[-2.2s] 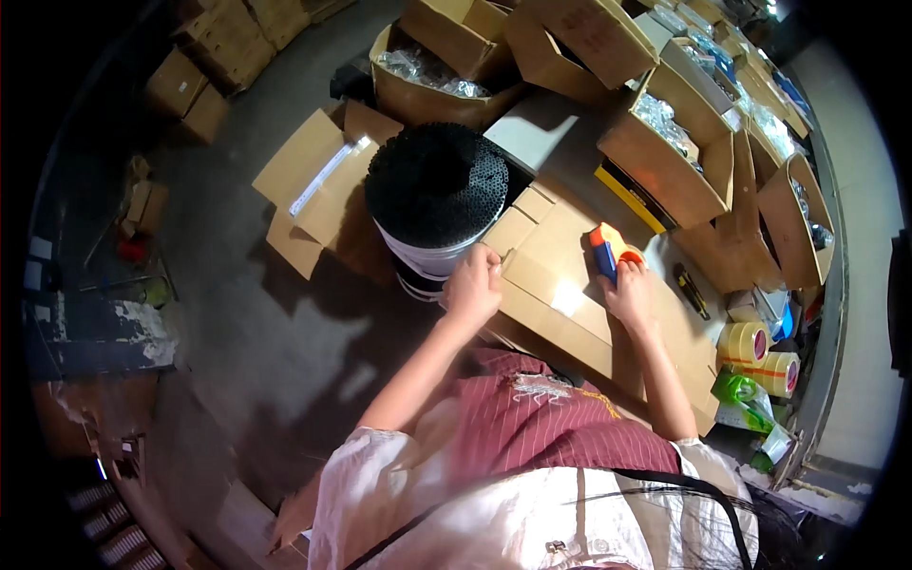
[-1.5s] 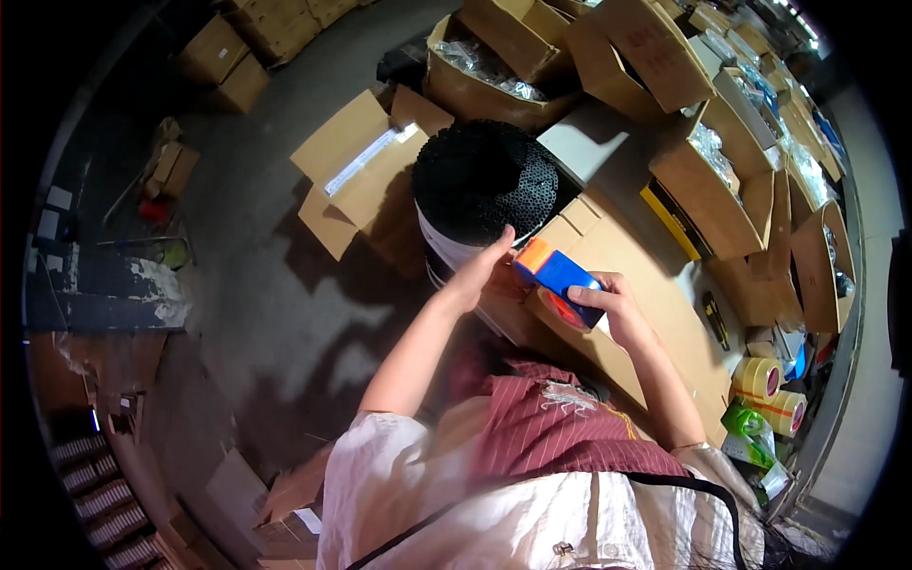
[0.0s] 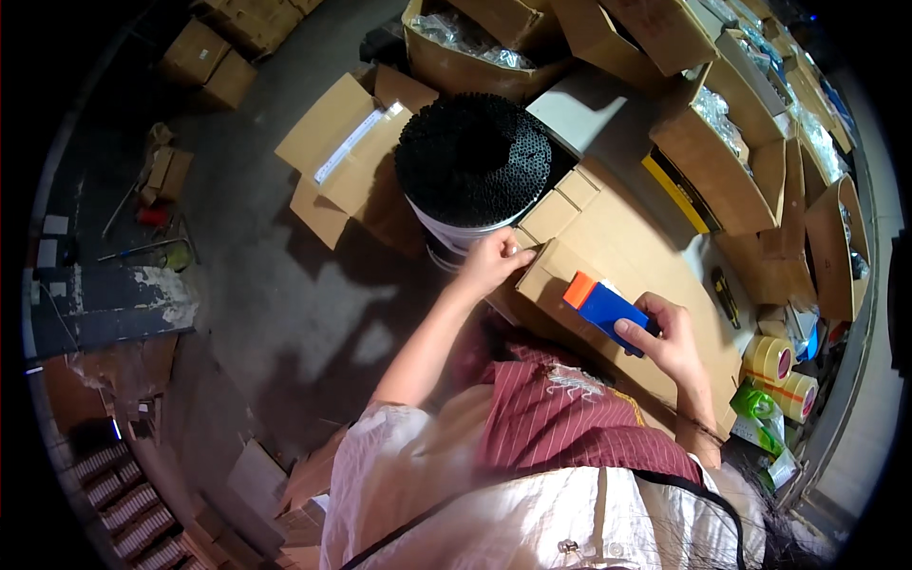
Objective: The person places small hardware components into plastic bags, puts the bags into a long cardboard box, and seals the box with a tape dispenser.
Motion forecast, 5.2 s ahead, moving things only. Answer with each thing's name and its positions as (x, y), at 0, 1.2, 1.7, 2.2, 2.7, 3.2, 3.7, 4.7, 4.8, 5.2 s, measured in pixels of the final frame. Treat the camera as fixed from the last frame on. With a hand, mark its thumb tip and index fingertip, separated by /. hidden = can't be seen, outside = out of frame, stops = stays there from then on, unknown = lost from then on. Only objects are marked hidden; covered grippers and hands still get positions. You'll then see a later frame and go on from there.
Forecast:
blue and orange tape dispenser: (606, 309) (599, 315) (606, 297) (732, 430) (714, 416) (710, 403) (705, 405) (692, 409) stops
long narrow cardboard box: (613, 339) (631, 347) (638, 347) (621, 345) (616, 357) (631, 363) (673, 379) (665, 392) (670, 394) (676, 400)
left hand: (530, 256)/(508, 259) (528, 284)/(568, 241) (511, 281)/(558, 224) (494, 273)/(545, 225) (484, 266)/(543, 218) (632, 383)/(688, 385) (700, 361)/(712, 358) (706, 406)/(711, 399) (707, 404)/(721, 392) (706, 400)/(702, 395)
right hand: (618, 326)/(632, 325) (610, 335)/(631, 289) (621, 311)/(626, 303) (741, 437)/(741, 448) (721, 426)/(728, 428) (712, 405)/(728, 410) (702, 387)/(719, 369) (693, 416)/(693, 422) (695, 420)/(692, 427) (681, 417)/(678, 419)

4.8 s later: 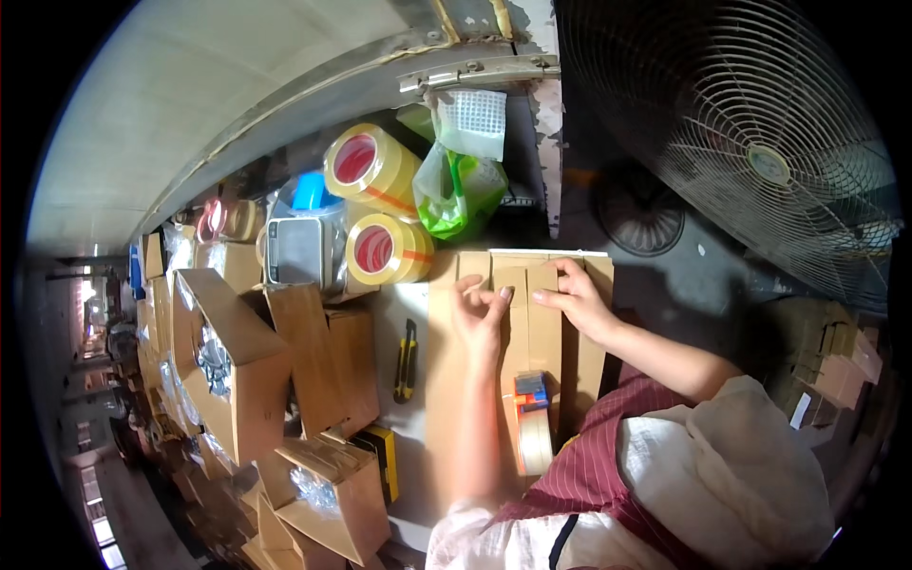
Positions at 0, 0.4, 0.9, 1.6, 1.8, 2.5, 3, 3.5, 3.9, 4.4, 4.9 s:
blue and orange tape dispenser: (533, 422) (533, 422) (533, 422) (533, 422) (573, 410) (713, 351) (674, 322) (653, 329) (643, 343) (656, 294) (497, 360)
long narrow cardboard box: (537, 378) (544, 296) (595, 307) (808, 534) outside (764, 568) (785, 528) (794, 548) (800, 565) hidden outside
left hand: (506, 294)/(478, 277) (505, 313)/(503, 304) (537, 322)/(532, 326) (611, 339)/(607, 347) (586, 353)/(591, 359) (652, 393)/(658, 391) (643, 394)/(644, 394) (630, 382)/(631, 383) (638, 384)/(638, 386) (636, 375)/(643, 370) (634, 346)/(631, 325)
right hand: (534, 296)/(540, 261) (547, 332)/(549, 307) (578, 346)/(581, 326) (552, 516)/(553, 498) (598, 516)/(578, 507) (747, 396)/(756, 357) (704, 341)/(708, 313) (678, 352)/(678, 324) (661, 364)/(661, 346) (664, 316)/(675, 292) (540, 351)/(518, 337)

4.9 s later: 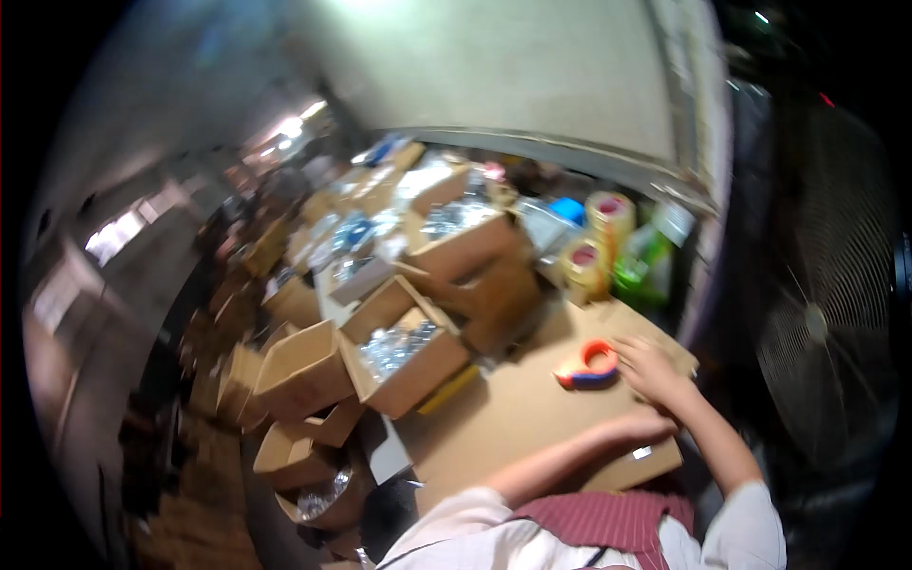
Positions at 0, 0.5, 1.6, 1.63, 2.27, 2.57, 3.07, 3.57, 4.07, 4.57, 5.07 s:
blue and orange tape dispenser: (589, 366) (581, 365) (581, 365) (581, 365) (581, 365) (581, 365) (581, 365) (581, 365) (586, 377) (568, 239) (567, 242)
long narrow cardboard box: (584, 470) (468, 494) hidden hidden hidden hidden hidden hidden hidden hidden hidden
flat slotted cardboard sheet: (534, 406) (534, 406) (534, 406) (534, 406) (534, 406) (534, 406) (534, 406) (534, 406) (543, 429) stops
left hand: (674, 423)/(679, 416) (579, 430)/(579, 423) (551, 538)/(547, 527) (576, 541)/(572, 530) unknown
right hand: (620, 369)/(615, 352) (669, 416)/(662, 423) (783, 552)/(771, 556) (801, 560)/(787, 563) unknown

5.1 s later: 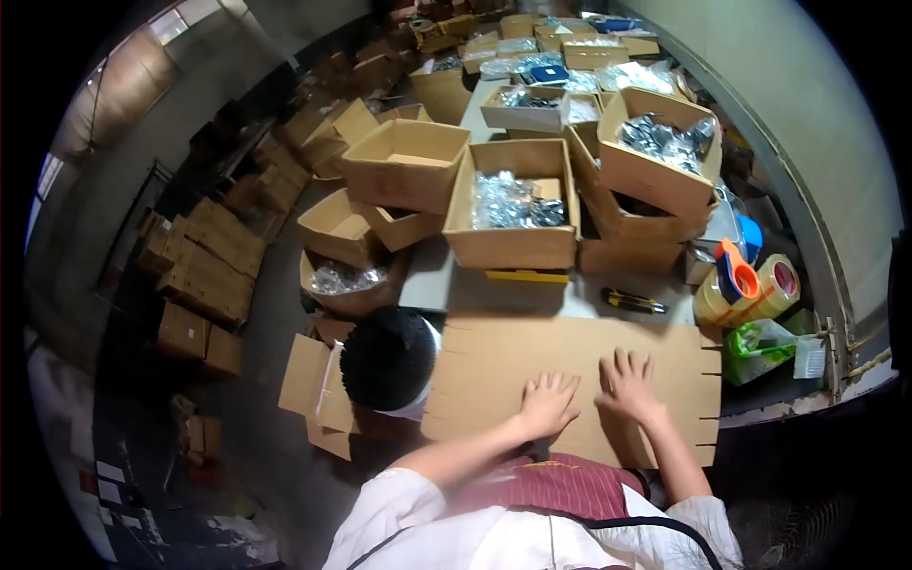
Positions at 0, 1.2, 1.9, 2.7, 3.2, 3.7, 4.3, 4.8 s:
flat slotted cardboard sheet: (573, 388) (545, 385) (536, 381) stops
left hand: (577, 406)/(570, 367) (407, 351)/(404, 332) (414, 370)/(412, 360) (419, 367)/(420, 365) (436, 364)/(437, 356) (437, 359)/(433, 355) (421, 358)/(415, 355) (338, 318)/(329, 318)
right hand: (607, 388)/(615, 353) (637, 380)/(634, 365) (638, 376)/(636, 362) (645, 378)/(645, 360) (446, 261)/(440, 241) (459, 343)/(449, 330) (432, 373)/(423, 371) (480, 346)/(473, 339)

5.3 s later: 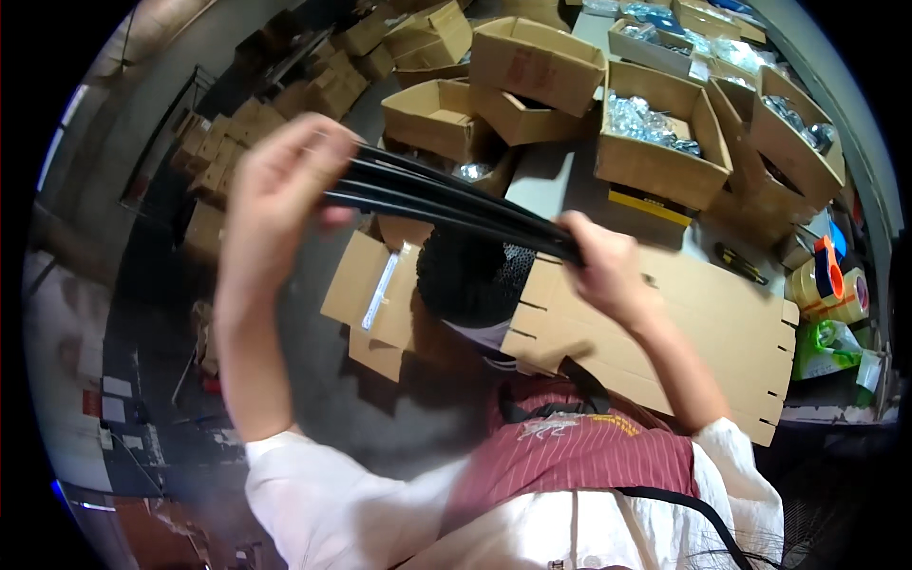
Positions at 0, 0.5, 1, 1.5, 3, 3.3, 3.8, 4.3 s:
bunch of black rods: (463, 204) (672, 323) (665, 323) (648, 310) (621, 281) (621, 281) (648, 318) (651, 328)
left hand: (358, 143)/(370, 167) (383, 300)/(379, 296) (550, 298)/(542, 266) (554, 301)/(546, 267) (406, 295)/(409, 289) (393, 317)/(381, 315) (413, 297)/(408, 312) (416, 319)/(409, 304)
right hand: (567, 258)/(563, 233) (697, 331)/(696, 314) (692, 333)/(687, 309) (636, 349)/(646, 307) (645, 224)/(641, 216) (604, 233)/(597, 193) (653, 294)/(669, 274) (644, 305)/(654, 280)

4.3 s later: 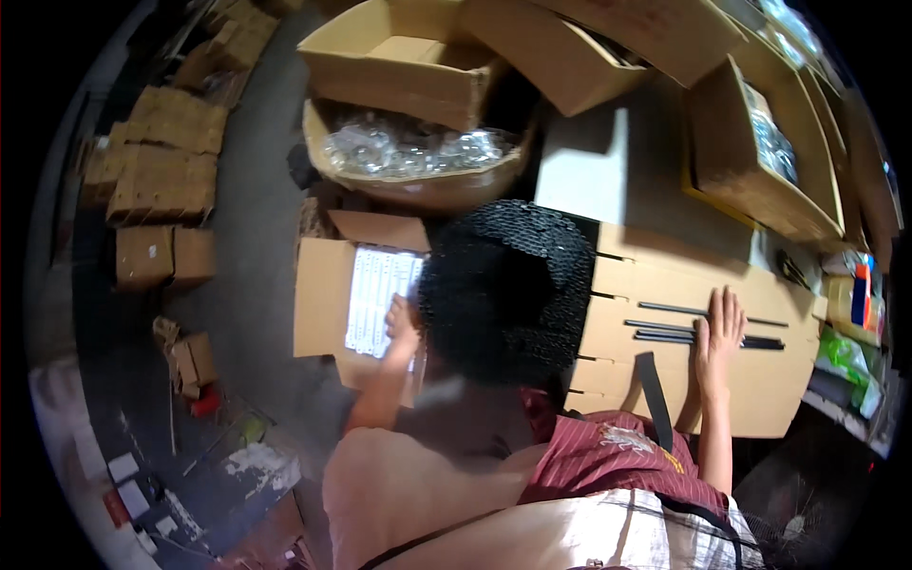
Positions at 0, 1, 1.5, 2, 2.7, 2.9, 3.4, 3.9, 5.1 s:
white metal drawer slides: hidden (369, 318) (638, 299) (693, 316) (694, 309) (696, 312) (702, 314) (702, 314) hidden
open carton of bagged hardware: (762, 150) (762, 150) (762, 150) (762, 150) (762, 150) (762, 150) (762, 150) (773, 133) (715, 346)
small plastic bag of dark hardware: hidden hidden hidden hidden (801, 167) (801, 167) (801, 167) (801, 167) (786, 420)
left hand: (393, 320)/(378, 303) (373, 316)/(361, 319) (631, 312)/(640, 290) (630, 331)/(627, 289) (620, 339)/(612, 287) (611, 345)/(612, 300) (622, 303)/(612, 259) (720, 121)/(692, 132) (646, 416)/(650, 380)
right hand: (697, 311)/(708, 280) (685, 341)/(706, 305) (691, 347)/(697, 330) (757, 332)/(780, 314) (733, 344)/(750, 313) (737, 346)/(752, 317) (759, 333)/(777, 305) (807, 206)/(784, 194) (757, 417)/(775, 382)

